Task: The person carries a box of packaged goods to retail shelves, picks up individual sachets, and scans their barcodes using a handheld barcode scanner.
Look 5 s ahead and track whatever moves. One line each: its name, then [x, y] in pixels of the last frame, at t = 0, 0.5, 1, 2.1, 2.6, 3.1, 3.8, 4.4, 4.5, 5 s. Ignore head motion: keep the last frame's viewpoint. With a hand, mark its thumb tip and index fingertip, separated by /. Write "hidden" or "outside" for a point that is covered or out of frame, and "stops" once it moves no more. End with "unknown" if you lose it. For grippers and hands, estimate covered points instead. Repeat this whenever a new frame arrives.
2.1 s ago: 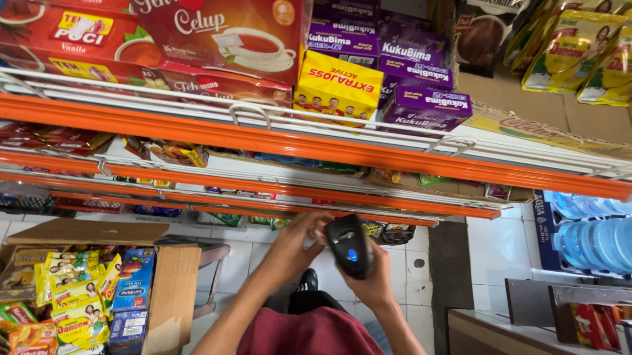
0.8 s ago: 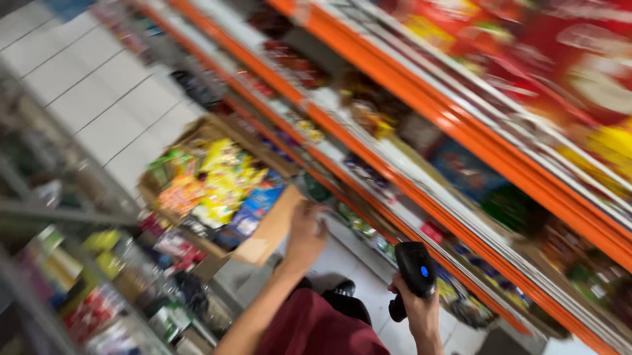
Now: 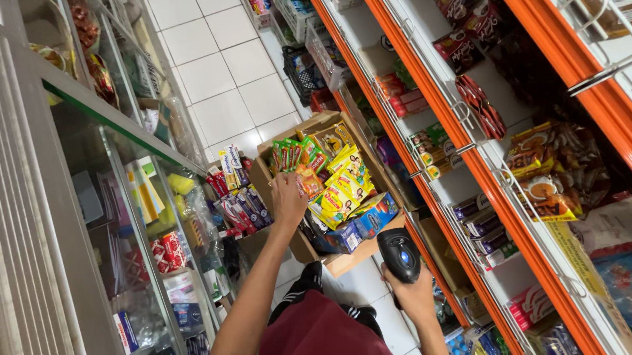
black handheld barcode scanner: [399, 256] [384, 255] [415, 275] outside outside [492, 319] [397, 254] [370, 252] [371, 251] [397, 250]
orange drink sachet: [308, 181] [306, 183] [389, 226] outside hidden hidden hidden hidden hidden hidden
orange drink sachet: hidden hidden hidden hidden hidden hidden [304, 181] [345, 210] [350, 212] [374, 218]
left hand: [305, 195]/[296, 175] [304, 195]/[303, 193] [366, 234]/[371, 234] outside outside [383, 241]/[388, 235] [301, 194]/[287, 176] [326, 213]/[332, 213] [331, 216]/[336, 216] [359, 228]/[364, 226]
right hand: [382, 268]/[389, 263] [377, 270]/[384, 252] [408, 298]/[421, 282] outside outside [471, 323]/[471, 319] [378, 264]/[381, 261] [362, 269]/[367, 246] [361, 269]/[365, 249] [374, 257]/[390, 245]

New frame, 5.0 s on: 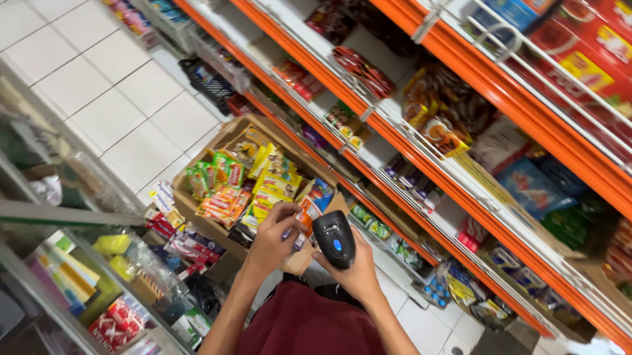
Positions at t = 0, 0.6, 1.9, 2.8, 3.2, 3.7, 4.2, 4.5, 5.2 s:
black handheld barcode scanner: [334, 240] [474, 277] [478, 275] [316, 232] [317, 229] [287, 218] [344, 211] [374, 236] [484, 278]
orange drink sachet: [308, 216] [438, 237] hidden hidden hidden hidden hidden hidden hidden
orange drink sachet: hidden hidden hidden [234, 196] [233, 197] [253, 215] [310, 209] [342, 193] [463, 245]
left hand: [297, 230]/[301, 227] [436, 241]/[435, 225] [403, 231]/[409, 224] [239, 208]/[219, 193] [238, 211]/[221, 198] [267, 218]/[259, 209] [309, 218]/[308, 207] [337, 202]/[336, 196] [461, 264]/[469, 243]
right hand: [315, 254]/[326, 237] [454, 271]/[456, 266] [461, 280]/[459, 280] [307, 249]/[309, 244] [308, 245]/[311, 241] [279, 231]/[285, 212] [328, 218]/[330, 213] [363, 249]/[366, 239] [462, 285]/[482, 273]

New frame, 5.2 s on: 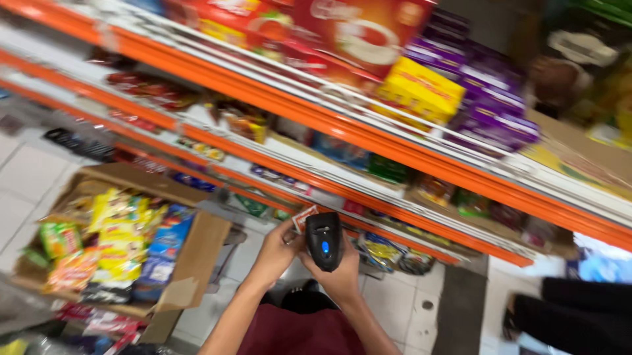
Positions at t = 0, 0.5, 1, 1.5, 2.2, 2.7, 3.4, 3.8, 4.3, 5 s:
black handheld barcode scanner: [324, 241] [435, 272] [428, 271] [307, 247] [215, 250] [207, 247] [182, 266] [157, 282] [218, 254] [397, 261]
orange drink sachet: [304, 217] [415, 197] hidden hidden hidden hidden hidden hidden hidden hidden
orange drink sachet: hidden hidden hidden hidden [112, 261] [86, 262] [111, 255] [143, 238] [199, 231] [424, 185]
left hand: [306, 236]/[310, 213] [405, 195]/[405, 199] [423, 187]/[419, 172] [140, 276]/[128, 272] [118, 269]/[94, 269] [91, 266]/[88, 259] [107, 254]/[103, 253] [126, 244]/[126, 240] [188, 241]/[192, 231] [414, 180]/[409, 172]
right hand: [305, 257]/[322, 236] [412, 265]/[418, 258] [405, 273]/[410, 267] [296, 262]/[297, 261] [206, 269]/[209, 264] [199, 264]/[201, 257] [176, 285]/[183, 280] [159, 301]/[150, 274] [212, 270]/[212, 246] [378, 261]/[381, 253]

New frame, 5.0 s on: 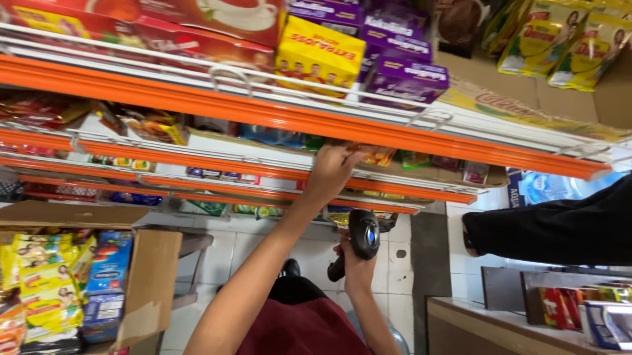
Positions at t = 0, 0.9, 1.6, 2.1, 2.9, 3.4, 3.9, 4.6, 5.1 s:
black handheld barcode scanner: [361, 236] [310, 229] [113, 296] [84, 315] [74, 317] [157, 278] [335, 232] [374, 243] [365, 233]
orange drink sachet: [10, 328] [10, 328] [28, 328] outside [25, 304] [127, 271] [286, 213] [367, 169] [369, 164]
left hand: [362, 152]/[356, 144] [200, 248]/[196, 237] [37, 344]/[1, 348] outside [6, 335]/[3, 326] [112, 284]/[122, 268] [280, 213]/[280, 206] [371, 163]/[373, 142] [376, 156]/[374, 136]
right hand: [343, 240]/[345, 231] [297, 243]/[298, 236] [107, 319]/[112, 312] [85, 334]/[86, 323] [83, 334]/[76, 318] [144, 305]/[148, 272] [310, 241]/[316, 234] [354, 246]/[356, 241] [346, 242]/[346, 236]

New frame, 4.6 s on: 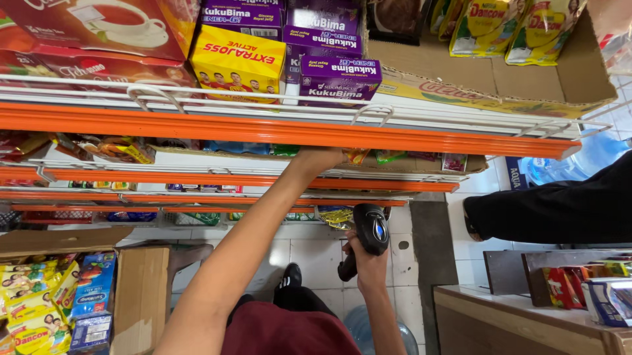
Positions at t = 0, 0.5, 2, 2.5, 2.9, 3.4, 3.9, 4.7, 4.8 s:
black handheld barcode scanner: [369, 231] [359, 221] [102, 314] [74, 345] [118, 313] [255, 238] [361, 228] stops
orange drink sachet: [7, 354] [7, 354] outside [7, 350] [45, 314] [209, 247] [351, 154] [356, 162] [355, 158]
left hand: [359, 150]/[358, 128] [360, 142]/[357, 121] outside/[50, 354] outside/[31, 351] [70, 328]/[69, 320] [215, 253]/[212, 239] [337, 153]/[335, 146] [352, 145]/[358, 130] [347, 139]/[351, 120]
right hand: [349, 235]/[351, 229] [341, 232]/[340, 225] [102, 335]/[104, 328] outside/[75, 346] [120, 338]/[122, 318] [233, 256]/[241, 245] [340, 233]/[341, 229] stops

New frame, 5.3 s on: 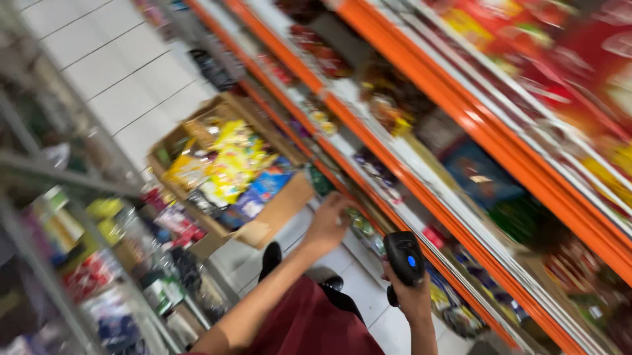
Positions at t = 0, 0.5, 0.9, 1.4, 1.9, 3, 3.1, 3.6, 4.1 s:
black handheld barcode scanner: [405, 259] [262, 213] [251, 203] [235, 205] [251, 216] [382, 261] [415, 282] [479, 354] outside
green drink sachet: hidden [126, 155] [125, 149] [195, 165] [230, 166] [373, 228] [399, 249] [564, 301] [541, 291]
left hand: [343, 220]/[357, 207] [151, 160]/[123, 158] [145, 160]/[138, 158] [204, 173]/[203, 163] [236, 172]/[238, 168] [354, 226]/[367, 205] [382, 245]/[395, 222] [549, 282]/[544, 275] [537, 270]/[533, 262]
right hand: [385, 264]/[388, 254] [248, 228]/[252, 222] [236, 217]/[240, 214] [228, 219]/[237, 207] [251, 233]/[256, 217] [360, 261]/[377, 253] [386, 270]/[391, 267] [459, 336]/[467, 339] [461, 341]/[466, 340]

